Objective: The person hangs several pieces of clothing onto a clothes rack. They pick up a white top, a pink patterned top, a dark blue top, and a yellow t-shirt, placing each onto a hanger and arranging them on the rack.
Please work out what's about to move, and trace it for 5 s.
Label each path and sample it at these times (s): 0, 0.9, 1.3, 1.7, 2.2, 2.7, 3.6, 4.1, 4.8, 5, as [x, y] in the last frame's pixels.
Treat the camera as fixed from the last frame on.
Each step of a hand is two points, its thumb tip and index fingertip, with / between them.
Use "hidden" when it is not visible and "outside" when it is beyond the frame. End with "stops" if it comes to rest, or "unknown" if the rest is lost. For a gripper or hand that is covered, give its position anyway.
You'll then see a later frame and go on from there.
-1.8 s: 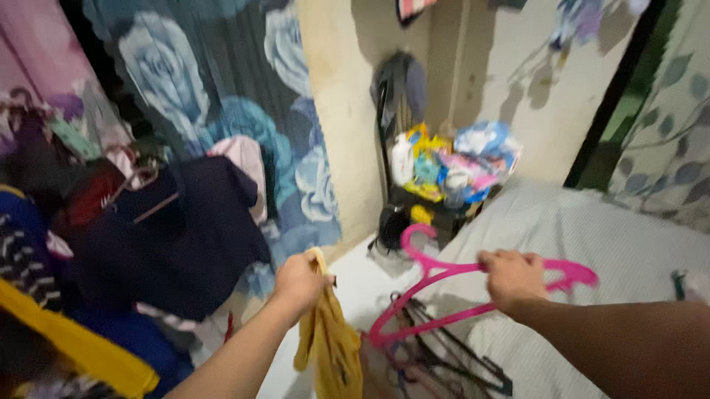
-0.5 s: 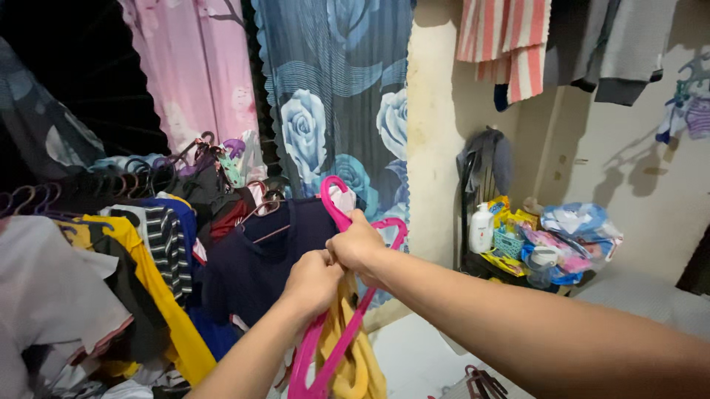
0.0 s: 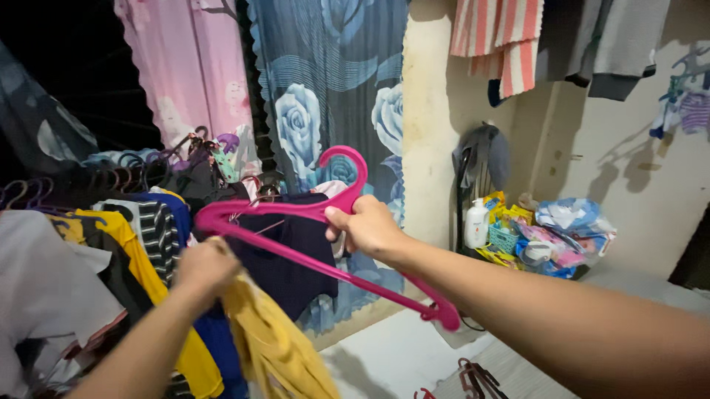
pink plastic hanger: [327, 231] [283, 236] [294, 229] [301, 214] [310, 227] [329, 230] [332, 239] [309, 242] [299, 169] [292, 166]
yellow t-shirt: [272, 344] [235, 319] [278, 305] [249, 275] [301, 306] [318, 303] [332, 315] [345, 327] [299, 297] [293, 301]
left hand: [232, 263]/[226, 259] [243, 233]/[247, 219] [223, 281]/[239, 215] [273, 326]/[283, 311] [356, 355]/[348, 350] [346, 368]/[335, 365] [343, 382]/[344, 354] [345, 324]/[340, 324] [160, 250]/[133, 230] [140, 240]/[124, 236]
right hand: [330, 212]/[334, 232] [277, 232]/[278, 239] [275, 201]/[263, 183] [288, 177]/[280, 156] [285, 167]/[284, 152] [313, 160]/[311, 162] [329, 173]/[325, 173] [292, 222]/[286, 205] [300, 165]/[295, 172] [293, 164]/[291, 172]

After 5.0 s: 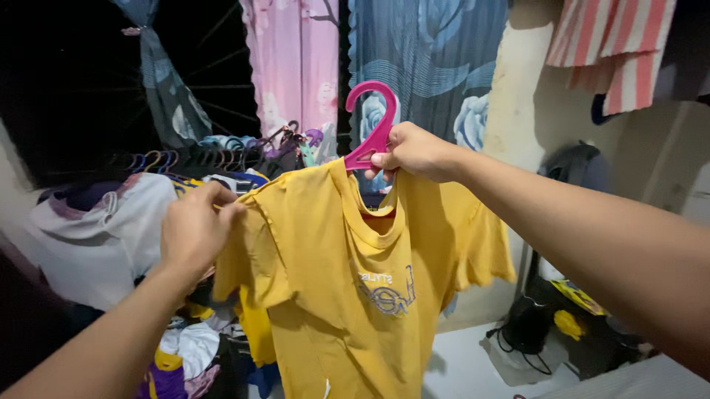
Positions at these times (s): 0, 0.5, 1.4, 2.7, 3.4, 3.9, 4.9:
pink plastic hanger: [371, 160] [358, 164] [352, 177] [285, 195] [316, 158] [306, 122] [328, 147]
yellow t-shirt: [355, 283] [343, 285] [344, 288] [310, 303] [325, 284] [314, 270] [317, 278]
left hand: [241, 207]/[230, 202] [205, 199]/[198, 200] [294, 206]/[286, 203] [219, 224]/[213, 224] [184, 216]/[166, 203] [228, 296]/[224, 305] [192, 339]/[169, 335]
right hand: [372, 158]/[369, 165] [368, 157]/[365, 162] [358, 175]/[350, 171] [385, 191]/[382, 193] [338, 156]/[339, 163] [325, 120]/[328, 133] [348, 147]/[351, 149]

